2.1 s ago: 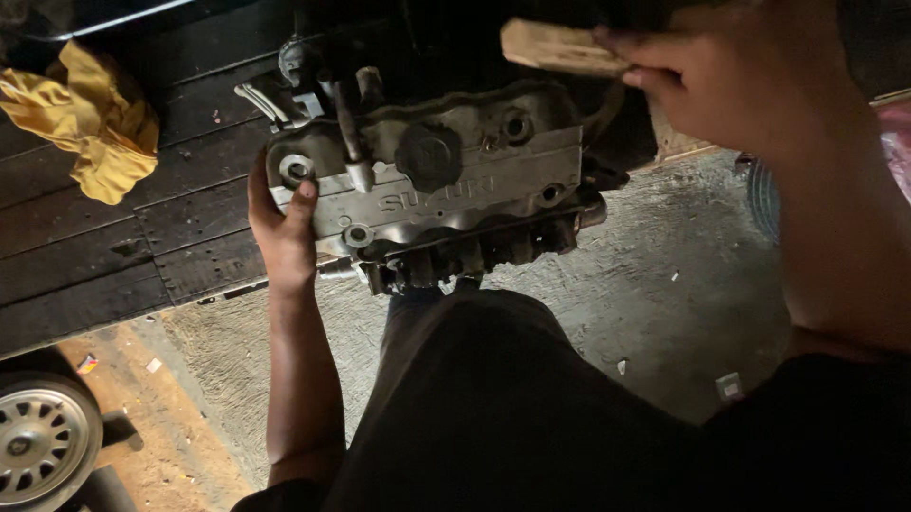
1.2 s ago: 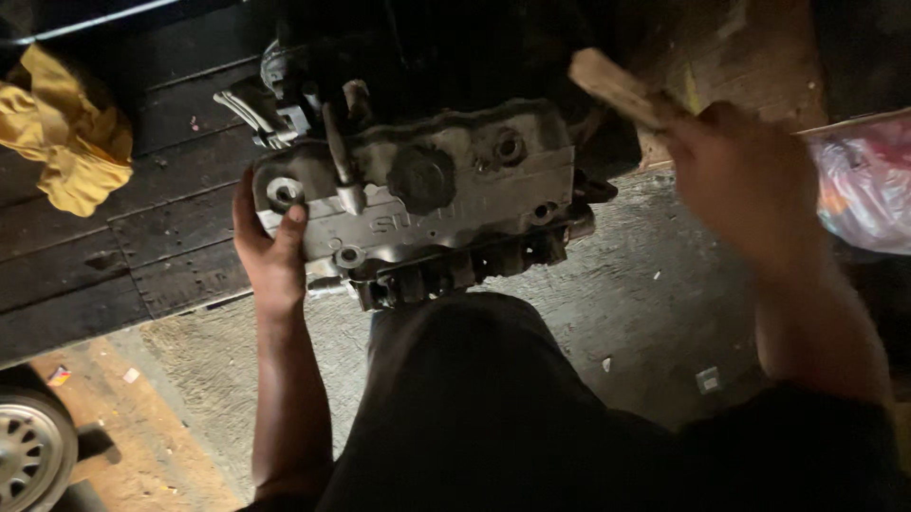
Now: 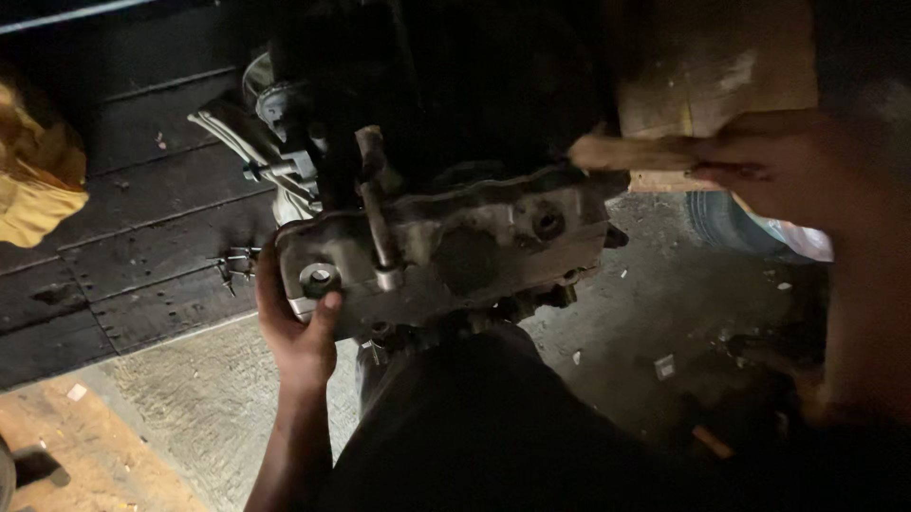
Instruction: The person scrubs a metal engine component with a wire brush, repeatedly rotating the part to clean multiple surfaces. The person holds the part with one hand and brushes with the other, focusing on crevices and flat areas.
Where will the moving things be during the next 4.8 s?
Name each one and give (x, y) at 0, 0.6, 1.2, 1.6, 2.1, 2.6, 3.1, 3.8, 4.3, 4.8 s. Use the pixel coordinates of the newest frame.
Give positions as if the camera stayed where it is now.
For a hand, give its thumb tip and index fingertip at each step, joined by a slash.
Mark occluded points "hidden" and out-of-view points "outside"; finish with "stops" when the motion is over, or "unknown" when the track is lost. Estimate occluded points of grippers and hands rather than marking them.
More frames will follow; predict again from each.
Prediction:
metal Suzuki valve cover: (444, 253) (445, 245) (449, 260) (440, 258) (435, 270) (439, 271) (442, 265) stops
wooden-handled wire brush: (648, 154) (617, 134) (566, 162) (503, 179) (524, 235) (578, 258) (604, 254) (629, 227) (672, 217) (664, 240)
left hand: (337, 293)/(267, 238) (342, 289)/(273, 228) (322, 265)/(275, 229) (317, 266)/(269, 227) (325, 304)/(262, 241) (332, 298)/(273, 240) (332, 293)/(271, 236) stops
right hand: (699, 174)/(684, 148) (667, 161)/(658, 132) (620, 184)/(598, 151) (568, 214)/(553, 182) (584, 285)/(581, 251) (626, 302)/(614, 265) (651, 299)/(645, 258) (653, 275)/(658, 252) (680, 264)/(697, 225) (679, 289)/(691, 268)

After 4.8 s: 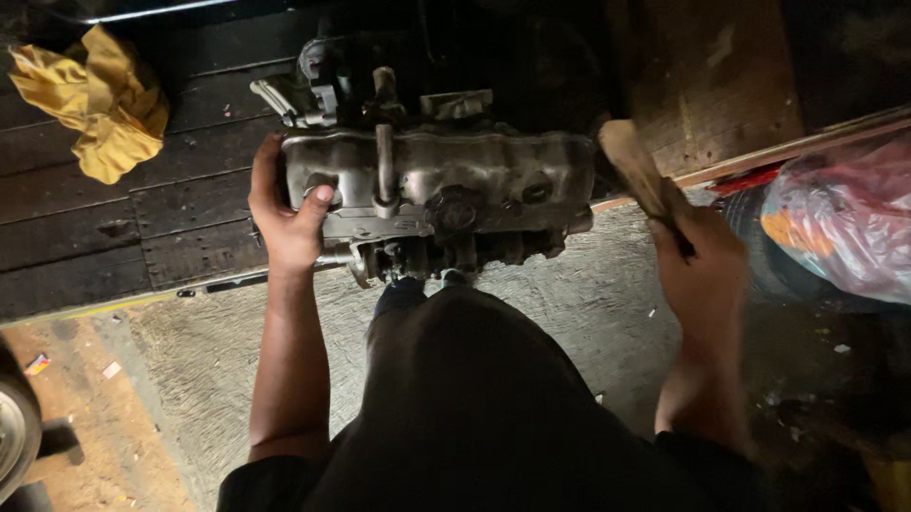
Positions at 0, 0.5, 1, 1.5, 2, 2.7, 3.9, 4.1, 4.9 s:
metal Suzuki valve cover: (438, 185) (440, 188) (447, 191) (442, 185) (417, 173) (405, 167) (440, 175) (446, 177) (454, 178)
wooden-handled wire brush: (641, 176) (609, 181) (630, 187) (608, 138) (442, 99) (425, 90) (381, 76) (400, 89) (418, 101)
left hand: (329, 189)/(283, 134) (332, 198)/(282, 144) (334, 203)/(283, 148) (332, 196)/(288, 136) (305, 206)/(289, 132) (318, 198)/(302, 134) (304, 201)/(292, 135) (311, 199)/(294, 135) (309, 208)/(299, 136)
right hand: (655, 224)/(666, 202) (617, 233)/(624, 198) (634, 229)/(637, 199) (616, 198)/(627, 150) (495, 156)/(483, 109) (477, 136)/(459, 93) (428, 141)/(414, 90) (455, 153)/(439, 105) (475, 183)/(453, 122)

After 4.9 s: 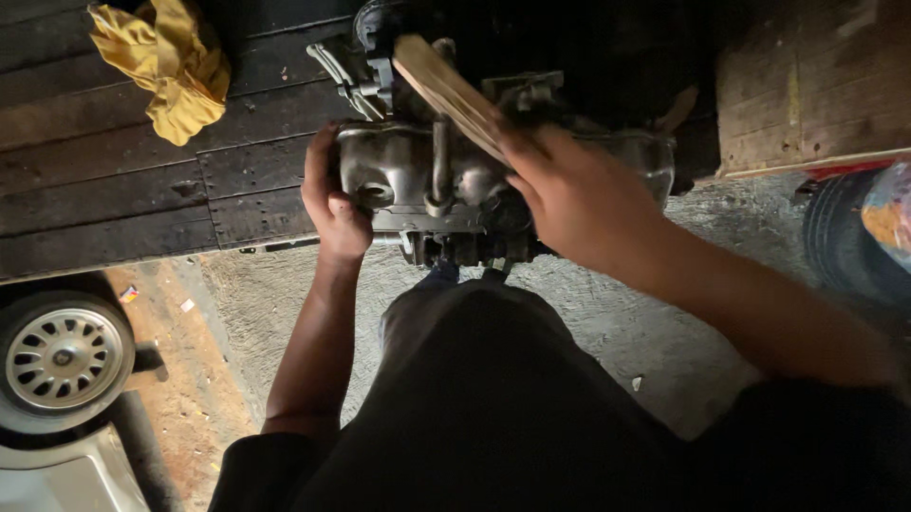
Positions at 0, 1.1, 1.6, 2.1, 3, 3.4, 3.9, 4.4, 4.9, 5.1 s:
metal Suzuki valve cover: (491, 179) (501, 182) (491, 186) (485, 192) (499, 181) (480, 189) (482, 188) (483, 182) (446, 185) (431, 175)
wooden-handled wire brush: (455, 100) (473, 64) (453, 93) (436, 82) (477, 82) (446, 79) (447, 81) (516, 62) (518, 31) (523, 71)
right hand: (511, 192)/(493, 124) (499, 138)/(495, 62) (502, 172)/(490, 123) (480, 170)/(467, 119) (523, 176)/(520, 143) (488, 172)/(480, 118) (488, 173)/(479, 119) (572, 141)/(556, 65) (590, 57)/outside (575, 98)/(572, 44)

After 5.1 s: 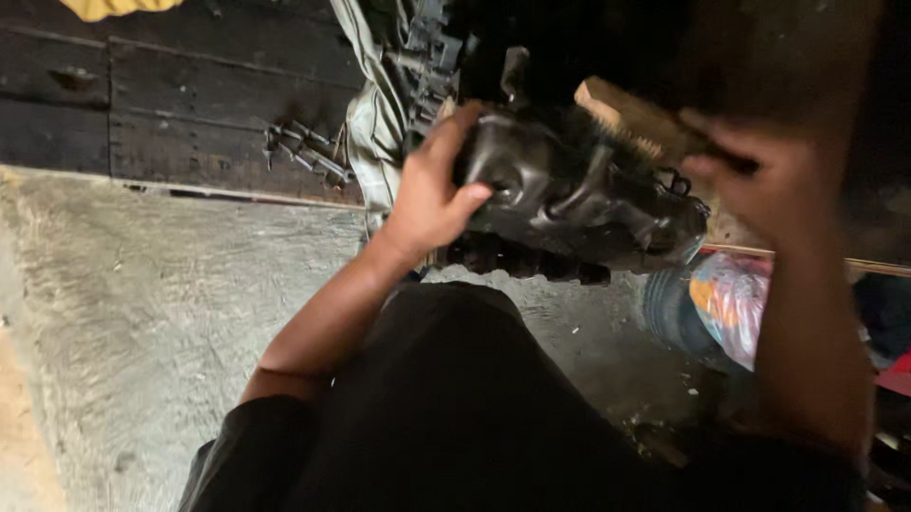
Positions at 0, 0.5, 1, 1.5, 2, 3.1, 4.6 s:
metal Suzuki valve cover: (581, 192) (570, 174) (569, 178) (575, 180) (586, 190) (588, 188) (587, 197)
wooden-handled wire brush: (643, 125) (649, 151) (641, 148) (635, 127) (618, 122) (599, 113) (613, 179)
left hand: (490, 189)/(470, 103) (518, 202)/(488, 102) (515, 197)/(479, 103) (513, 199)/(478, 105) (447, 154)/(484, 110) (398, 63)/(501, 111) (403, 84)/(495, 102)
right hand: (685, 167)/(700, 123) (688, 198)/(682, 181) (666, 195)/(684, 151) (667, 186)/(688, 141) (681, 148)/(691, 110) (707, 130)/(692, 122) (724, 225)/(711, 187)

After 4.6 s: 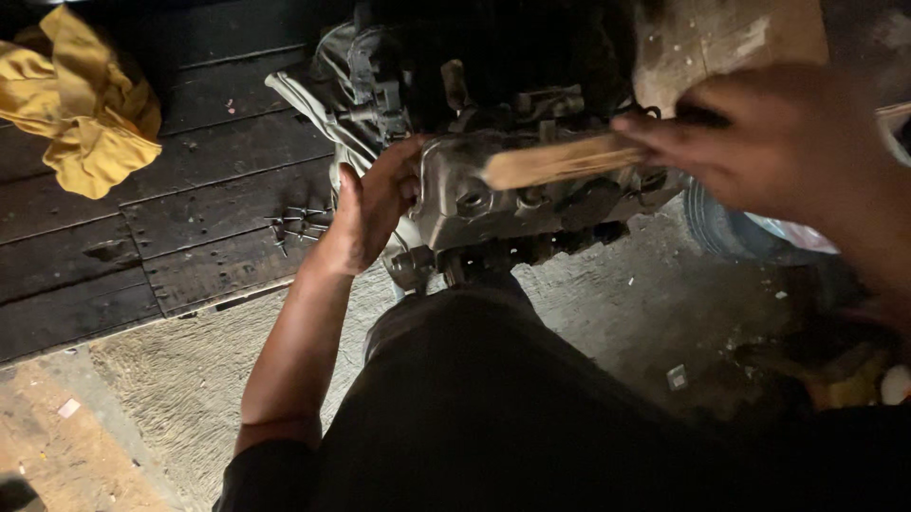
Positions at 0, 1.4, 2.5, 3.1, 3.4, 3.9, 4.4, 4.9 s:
metal Suzuki valve cover: (548, 193) (535, 180) (534, 179) (532, 184) (534, 180) (534, 173) (538, 193) (543, 190)
wooden-handled wire brush: (569, 159) (575, 244) (720, 208) (695, 159) (714, 147) (677, 147) (627, 144) (676, 103)
left hand: (339, 169)/(431, 136) (445, 171)/(400, 119) (435, 188)/(389, 123) (460, 181)/(384, 126) (464, 179)/(387, 124) (462, 178)/(384, 116) (458, 206)/(381, 142) (458, 210)/(385, 145)
right hand: (689, 164)/(662, 133) (599, 269)/(600, 259) (696, 259)/(728, 235) (740, 190)/(734, 193) (754, 201)/(757, 185) (726, 198)/(731, 196) (697, 193)/(689, 186) (723, 146)/(722, 116)

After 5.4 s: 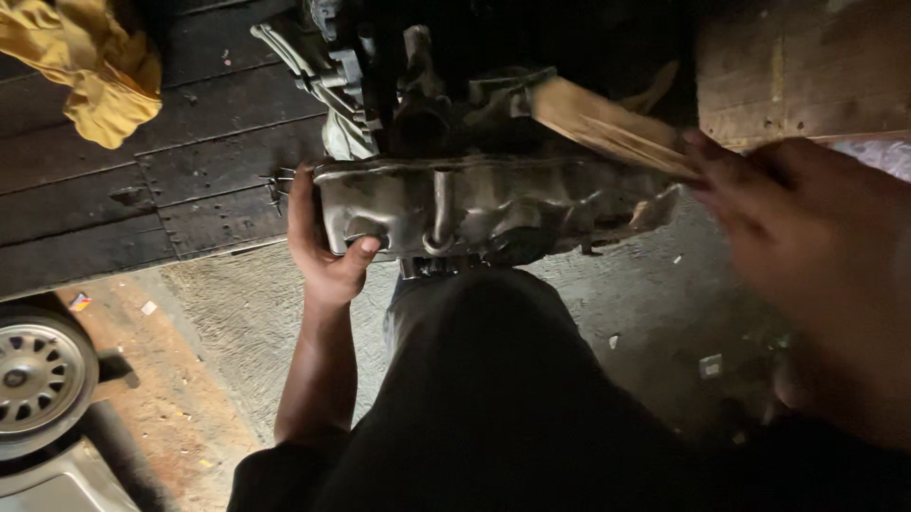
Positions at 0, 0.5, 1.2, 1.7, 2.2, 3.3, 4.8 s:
metal Suzuki valve cover: (495, 208) (486, 212) (473, 213) (482, 221) (490, 209) (483, 203) (460, 154)
wooden-handled wire brush: (616, 131) (590, 142) (460, 153) (495, 151) (697, 133) (730, 170) (646, 157)
left hand: (375, 245)/(307, 162) (387, 253)/(318, 170) (373, 288)/(335, 177) (350, 282)/(343, 177) (359, 243)/(320, 171) (342, 207)/(309, 154) (324, 147)/(280, 81)
right hand: (693, 204)/(685, 146) (675, 174)/(656, 144) (547, 182)/(523, 145) (579, 186)/(558, 150) (726, 201)/(727, 202) (715, 235)/(743, 202) (636, 247)/(660, 215)

